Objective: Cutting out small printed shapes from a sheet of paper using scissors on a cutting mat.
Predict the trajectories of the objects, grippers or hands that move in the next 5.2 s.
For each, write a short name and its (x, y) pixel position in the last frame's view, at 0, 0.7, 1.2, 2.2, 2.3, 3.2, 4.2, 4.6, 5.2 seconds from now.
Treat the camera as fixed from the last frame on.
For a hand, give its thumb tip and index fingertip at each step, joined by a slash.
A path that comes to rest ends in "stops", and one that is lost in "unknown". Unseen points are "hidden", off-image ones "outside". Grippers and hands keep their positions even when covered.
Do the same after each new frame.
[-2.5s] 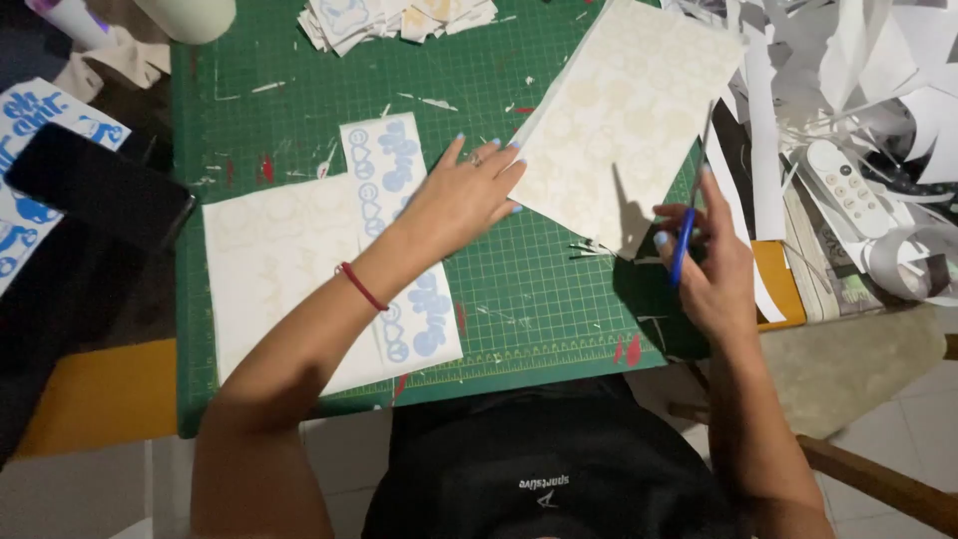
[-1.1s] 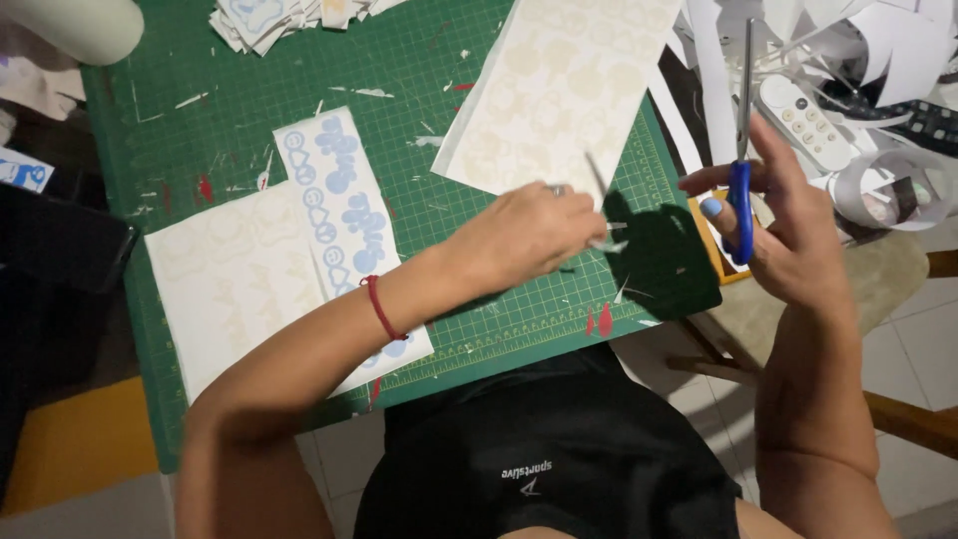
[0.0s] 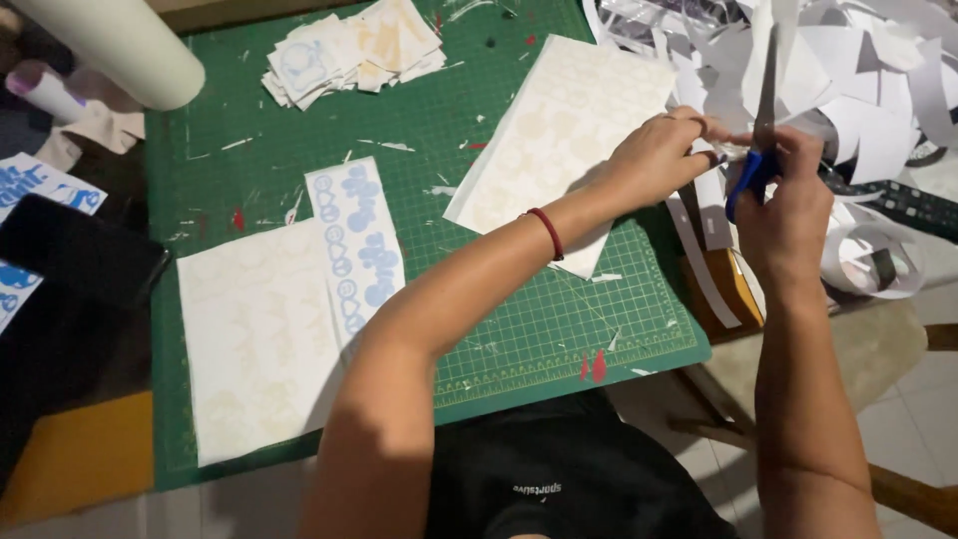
blue-handled scissors: (760, 138) (774, 142) (777, 157) (740, 199) (677, 226) (597, 248) (517, 13) (554, 20) (636, 38)
white sheet with beige printed shapes: (561, 147) (561, 147) (561, 147) (561, 147) (561, 147) (561, 152) (491, 113) (431, 4) (354, 48)
left hand: (712, 153)/(728, 139) (680, 148)/(680, 164) (651, 172)/(665, 131) (541, 194)/(557, 165) (465, 182)/(490, 174) (448, 210)/(436, 221) (366, 90)/(361, 74) (363, 106)/(330, 24) (288, 55)/(280, 41)
right hand: (751, 181)/(767, 139) (742, 182)/(785, 141) (733, 190)/(763, 147) (700, 221)/(729, 188) (647, 249)/(664, 210) (568, 273)/(584, 239) (533, 33)/outside unknown

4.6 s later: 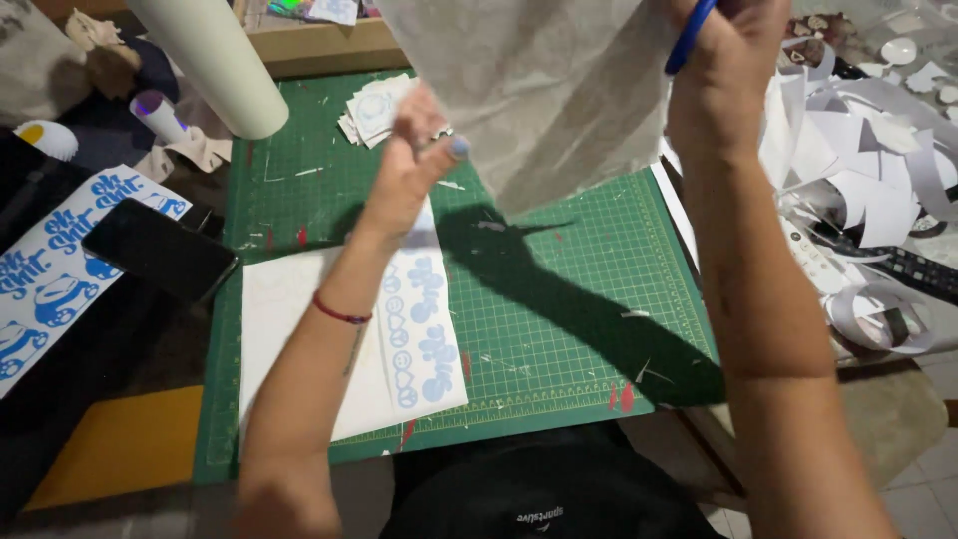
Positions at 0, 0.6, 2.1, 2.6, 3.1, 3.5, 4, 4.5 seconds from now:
blue-handled scissors: (611, 89) (686, 103) (584, 273) (598, 273) (597, 278) (599, 287) (590, 307) (586, 297)
white sheet with beige printed shapes: (531, 67) (466, 95) (457, 110) (472, 109) (464, 109) (442, 108) (448, 120) (461, 120)
left hand: (460, 140)/(432, 78) (402, 98)/(397, 87) (372, 87)/(360, 72) (385, 90)/(374, 69) (379, 90)/(370, 74) (362, 85)/(353, 64) (372, 93)/(367, 58) (388, 100)/(386, 72)

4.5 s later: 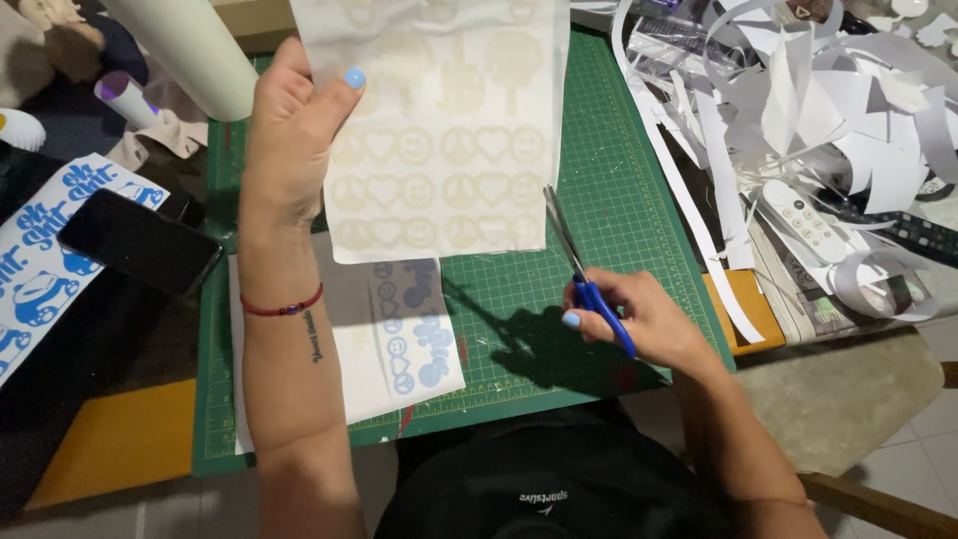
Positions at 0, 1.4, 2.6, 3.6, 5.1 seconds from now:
blue-handled scissors: (582, 277) (614, 244) (595, 252) (614, 261) (631, 253)
white sheet with beige printed shapes: (439, 90) (497, 92) (490, 96) (506, 98) (521, 95)
left hand: (362, 71)/(358, 40) (410, 85)/(402, 58) (413, 86)/(412, 40) (449, 144)/(449, 101) (465, 151)/(473, 135)
right hand: (566, 318)/(570, 317) (579, 272)/(587, 275) (566, 288)/(570, 279) (575, 292)/(584, 283) (581, 281)/(592, 282)

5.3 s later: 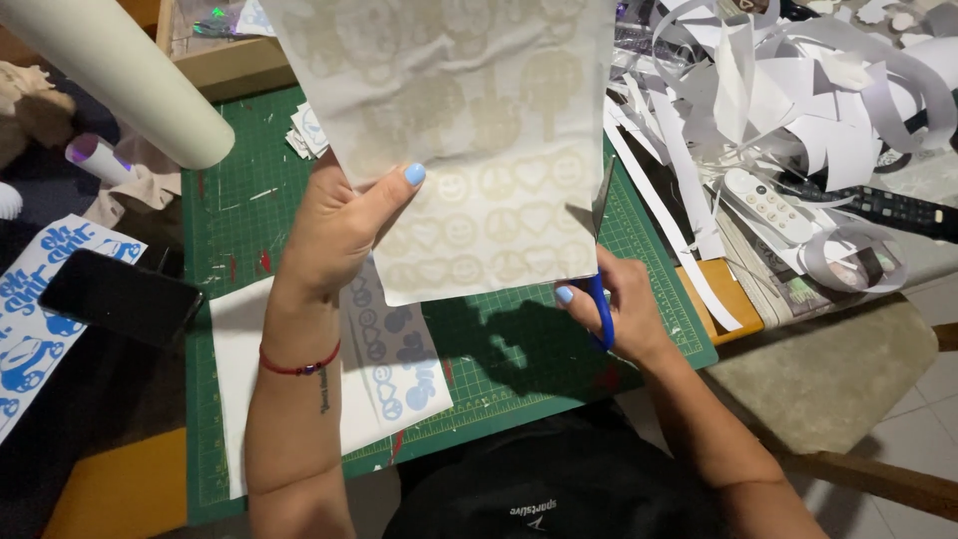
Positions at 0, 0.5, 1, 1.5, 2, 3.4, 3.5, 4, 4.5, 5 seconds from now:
blue-handled scissors: (597, 258) (602, 256) (590, 268) (594, 299) (621, 295) (591, 252) (594, 250) (606, 249) stops
white sheet with beige printed shapes: (464, 120) (469, 117) (458, 119) (429, 136) (394, 124) (467, 110) (469, 109) (477, 108) (468, 116) (449, 107)
left hand: (412, 182)/(418, 166) (418, 189)/(422, 176) (409, 185)/(411, 165) (370, 171)/(359, 121) (337, 154)/(312, 88) (416, 153)/(391, 96) (416, 153)/(392, 96) (427, 155)/(405, 103) (424, 151)/(401, 104) (408, 143)/(379, 92)
right hand: (554, 290)/(566, 291) (562, 282)/(573, 298) (551, 306)/(559, 300) (594, 351)/(597, 346) (646, 351)/(599, 331) (548, 283)/(561, 272) (551, 283)/(563, 272) (566, 276)/(579, 285) (560, 287)/(571, 280) (576, 288)/(573, 269)

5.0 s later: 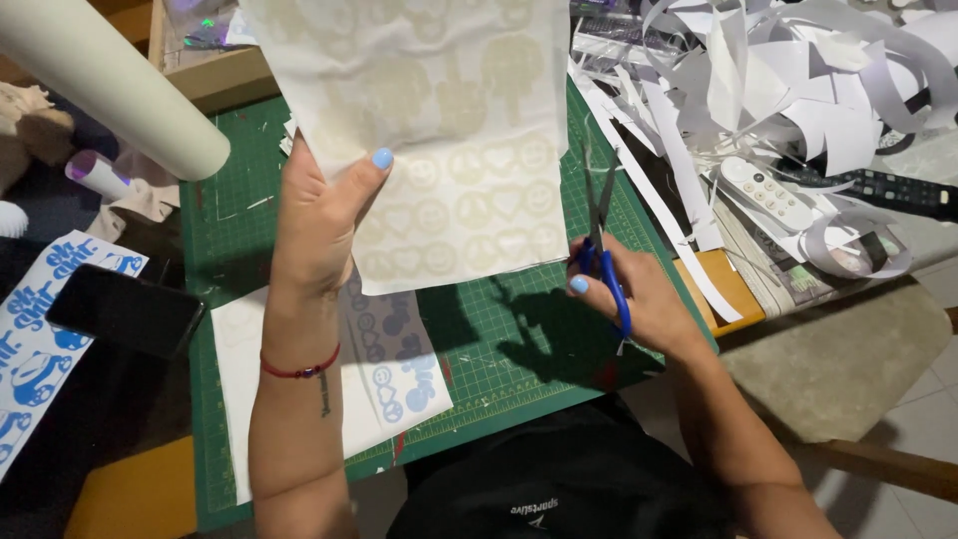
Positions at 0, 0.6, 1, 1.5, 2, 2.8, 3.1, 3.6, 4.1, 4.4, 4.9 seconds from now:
blue-handled scissors: (597, 244) (631, 231) (633, 230) (600, 275) (638, 271) (763, 248) (742, 237) (732, 223) (695, 222) (690, 249) (743, 232)
white sheet with beige printed shapes: (434, 108) (408, 105) (445, 207) (462, 204) stops
thin trimmed paper scrap: (585, 150) (611, 149) (616, 138) (554, 187) (611, 206) hidden hidden (584, 159) (588, 168) (590, 173) (594, 183)
left hand: (390, 147)/(359, 98) (365, 145)/(329, 96) (433, 241)/(405, 204) (542, 208)/(548, 185) (627, 184)/(617, 197) (605, 118)/(627, 122) (604, 148)/(617, 159) (611, 211)/(611, 186) (672, 208)/(683, 194) (660, 188)/(673, 181) (624, 146)/(651, 142)
right hand: (570, 285)/(568, 266) (633, 276)/(579, 264) (629, 276)/(588, 262) (615, 329)/(568, 321) (677, 340)/(602, 318) (841, 334)/(724, 259) (800, 305)/(681, 279) (801, 296)/(670, 268) (768, 284)/(640, 264) (786, 313)/(619, 299) (832, 302)/(676, 285)

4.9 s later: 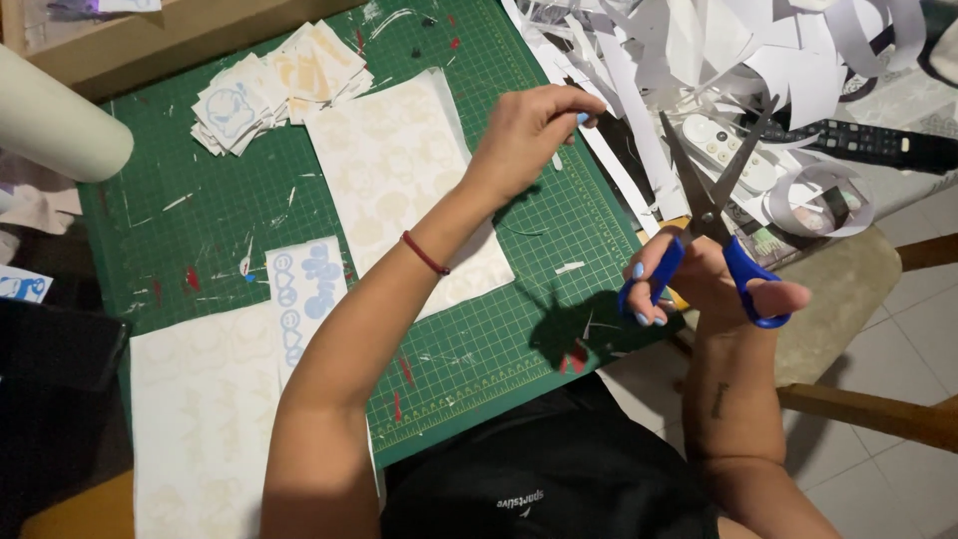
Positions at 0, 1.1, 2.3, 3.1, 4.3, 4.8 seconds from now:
blue-handled scissors: (707, 219) (474, 287) (510, 262) (509, 281) (523, 256) (531, 256)
white sheet with beige printed shapes: (404, 192) (410, 200) (305, 134) (289, 135) (332, 154) (330, 152)
left hand: (576, 115)/(605, 110) (321, 143)/(314, 152) (226, 114)/(203, 59) (207, 118)/(180, 61) (252, 140)/(209, 76) (283, 169)/(230, 85)
right hand: (803, 297)/(637, 277) (455, 346)/(444, 281) (493, 309)/(497, 287) (496, 327)/(498, 309) (497, 296)/(513, 298) (502, 290)/(515, 293)

